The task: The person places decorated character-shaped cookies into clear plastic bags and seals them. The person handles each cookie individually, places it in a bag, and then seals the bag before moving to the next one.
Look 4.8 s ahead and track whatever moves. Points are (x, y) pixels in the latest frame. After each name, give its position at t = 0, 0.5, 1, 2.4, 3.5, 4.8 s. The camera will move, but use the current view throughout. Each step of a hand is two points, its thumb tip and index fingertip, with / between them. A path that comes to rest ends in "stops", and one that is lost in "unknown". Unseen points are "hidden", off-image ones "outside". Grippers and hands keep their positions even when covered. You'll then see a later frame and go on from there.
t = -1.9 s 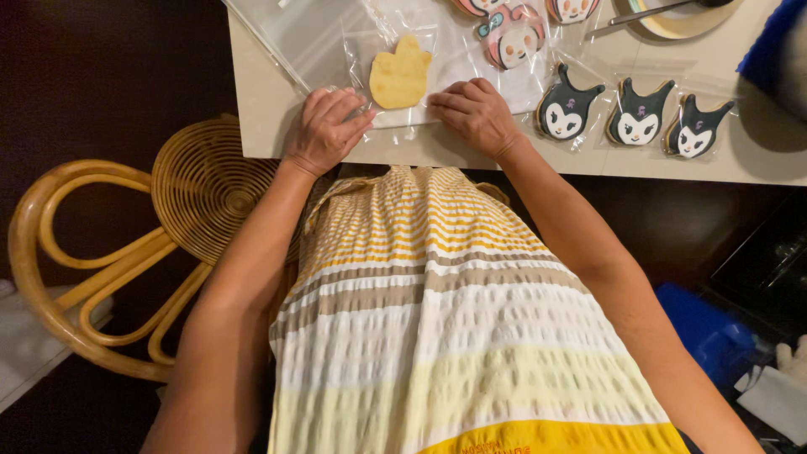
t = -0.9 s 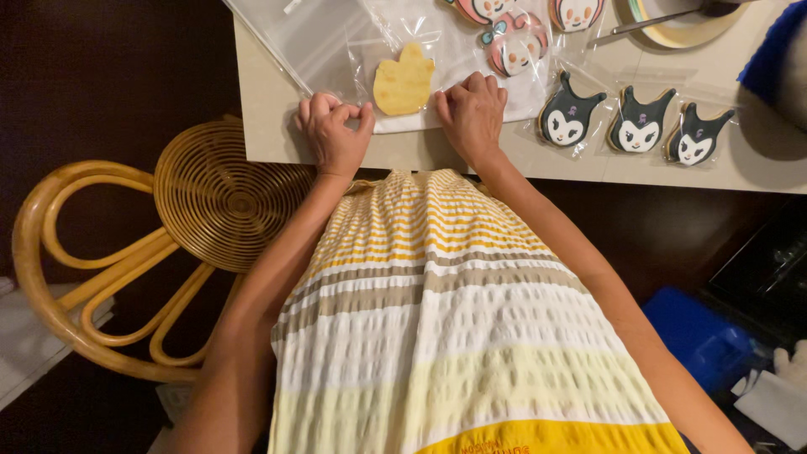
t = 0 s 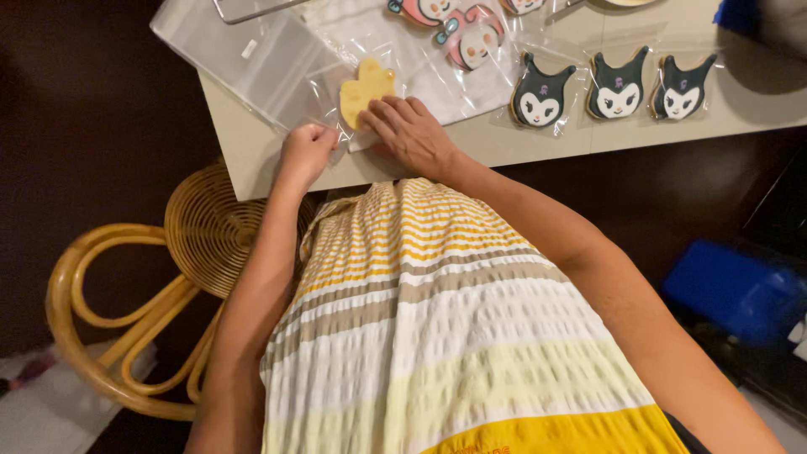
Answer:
pink bunny cookie in clear bag: (366, 93) (380, 93) (490, 111) (587, 85) (620, 69) (620, 69)
pink bunny cookie in clear bag: (472, 39) (472, 39) (472, 39) (435, 65) (462, 60) (416, 62)
left hand: (336, 129)/(331, 141) (350, 137)/(334, 133) (429, 126)/(421, 120) (462, 84)/(458, 64) (423, 72)/(431, 77) (405, 116)/(397, 78)
right hand: (379, 147)/(364, 112) (379, 144)/(370, 116) (518, 108)/(526, 88) (584, 84)/(595, 74) (480, 93)/(479, 80) (430, 103)/(441, 96)

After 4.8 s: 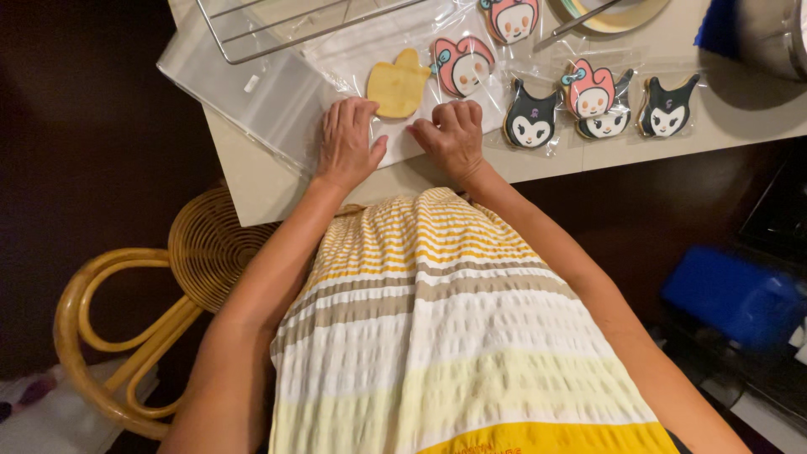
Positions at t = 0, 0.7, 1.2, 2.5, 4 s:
left hand: (386, 139)/(376, 104) (386, 144)/(372, 88) (389, 147)/(373, 85) (382, 153)/(379, 134) (385, 150)/(381, 131)
right hand: (410, 127)/(419, 121) (429, 117)/(444, 93) (431, 120)/(437, 82) (410, 168)/(393, 158) (404, 167)/(401, 159)

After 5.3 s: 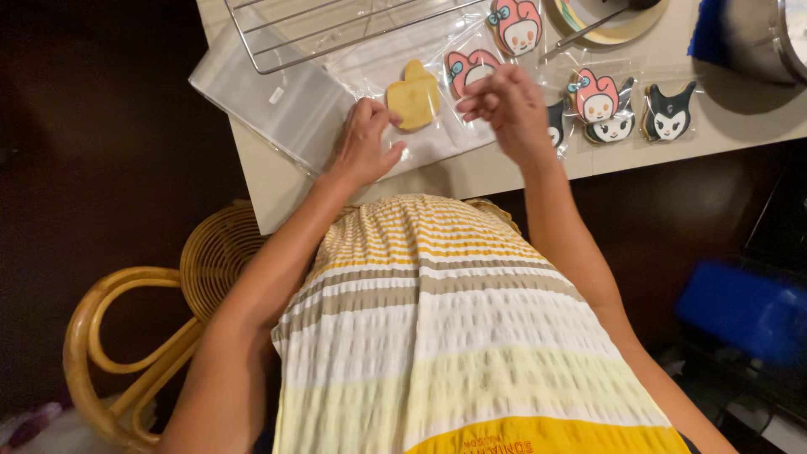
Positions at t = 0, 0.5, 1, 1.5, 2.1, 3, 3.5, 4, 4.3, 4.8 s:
pink bunny cookie in clear bag: (414, 98) (418, 87) (418, 87) (418, 87) (418, 87) (417, 99) (416, 106) (424, 132) stops
left hand: (401, 148)/(396, 118) (358, 90)/(359, 86) (356, 61)/(350, 58) (359, 76)/(348, 49) (363, 77)/(348, 48) (361, 107)/(351, 72) (386, 162)/(404, 149) (395, 175)/(400, 170) (392, 179)/(396, 173) (394, 167)/(388, 166)
right hand: (500, 78)/(496, 84) (407, 86)/(397, 81) (372, 89)/(358, 46) (365, 76)/(354, 25) (376, 70)/(359, 35) (390, 96)/(365, 62) (483, 142)/(467, 128) (469, 172)/(456, 160) (462, 176)/(455, 165) (458, 163)/(460, 160)

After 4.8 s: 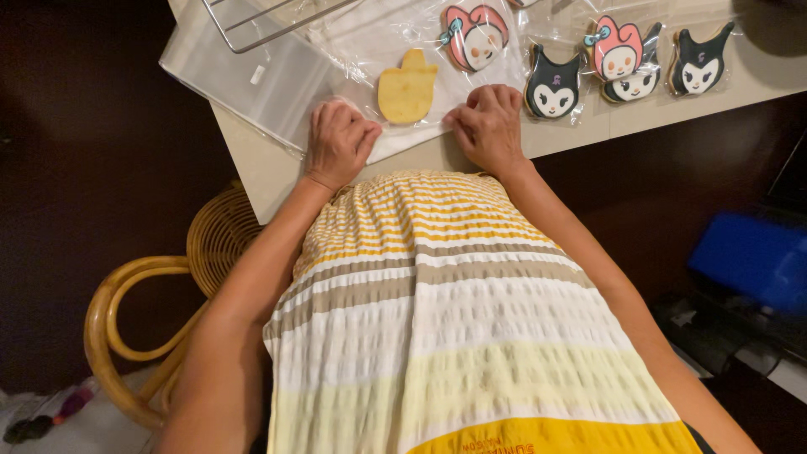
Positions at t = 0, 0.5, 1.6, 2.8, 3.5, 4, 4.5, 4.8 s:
pink bunny cookie in clear bag: (406, 90) (407, 90) (400, 89) (408, 73) (590, 69) (633, 69) (642, 48) (659, 20)
left hand: (380, 132)/(372, 131) (382, 119)/(368, 129) (382, 146)/(385, 104) (382, 86)/(382, 70) (442, 94)/(443, 85) (575, 118)/(610, 85) (578, 111)/(611, 77) (504, 77)/(516, 62)
right hand: (452, 122)/(453, 118) (446, 109)/(456, 110) (432, 151)/(437, 106) (454, 110)/(451, 78) (618, 63)/(620, 42) (658, 59)/(662, 41) (670, 38)/(690, 21) (637, 33)/(646, 11)

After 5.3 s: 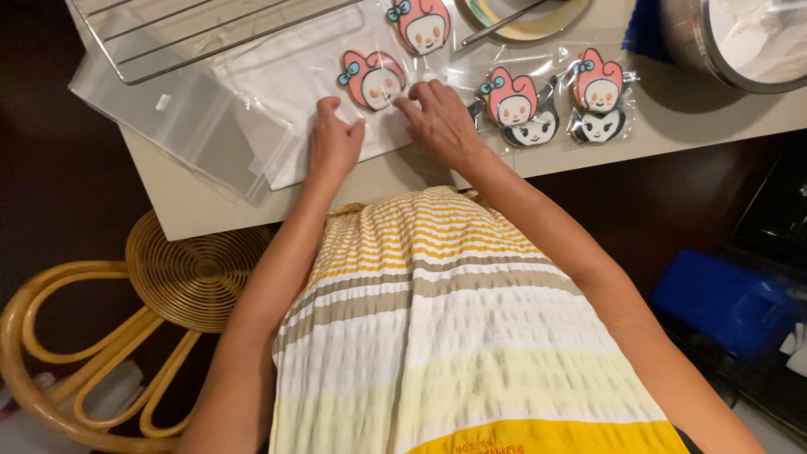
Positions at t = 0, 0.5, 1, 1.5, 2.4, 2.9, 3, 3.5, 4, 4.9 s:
pink bunny cookie in clear bag: (373, 81) (369, 71) (336, 71) (335, 83) (325, 83) (326, 85) (327, 86) (347, 85) (359, 83) (347, 83)
left hand: (359, 124)/(333, 100) (374, 111)/(333, 90) (343, 98)/(355, 106) (336, 101)/(309, 69) (327, 116)/(308, 91) (330, 145)/(333, 130) (331, 144)/(334, 128) (338, 141)/(342, 127) stops
right hand: (409, 130)/(396, 106) (391, 132)/(379, 101) (383, 54)/(386, 51) (392, 126)/(388, 123) (381, 128)/(384, 104) (361, 158)/(347, 149) (361, 159)/(349, 153) (359, 157)/(351, 149) (357, 159)/(352, 151) (492, 51)/(485, 59)

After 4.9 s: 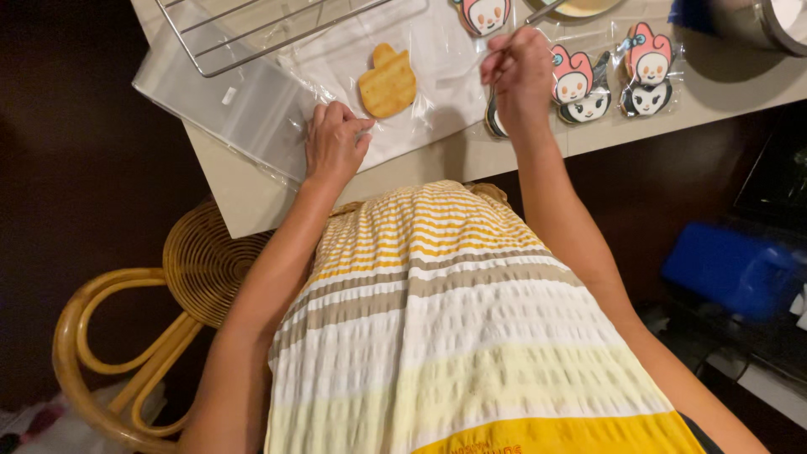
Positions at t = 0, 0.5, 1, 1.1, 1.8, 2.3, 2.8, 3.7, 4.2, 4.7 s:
left hand: (369, 140)/(372, 125) (396, 121)/(391, 95) (370, 80)/(365, 71) (366, 77)/(350, 54) (308, 54)/(306, 39) (329, 61)/(321, 36) (341, 77)/(321, 40) (366, 146)/(372, 141) (363, 123)/(354, 127) (360, 117)/(348, 129)
right hand: (522, 36)/(515, 44) (435, 57)/(431, 59) (411, 41)/(399, 49) (409, 37)/(396, 45) (374, 72)/(346, 53) (339, 75)/(312, 22) (379, 79)/(341, 45) (440, 123)/(423, 113) (424, 95)/(432, 95) (420, 96)/(438, 98)

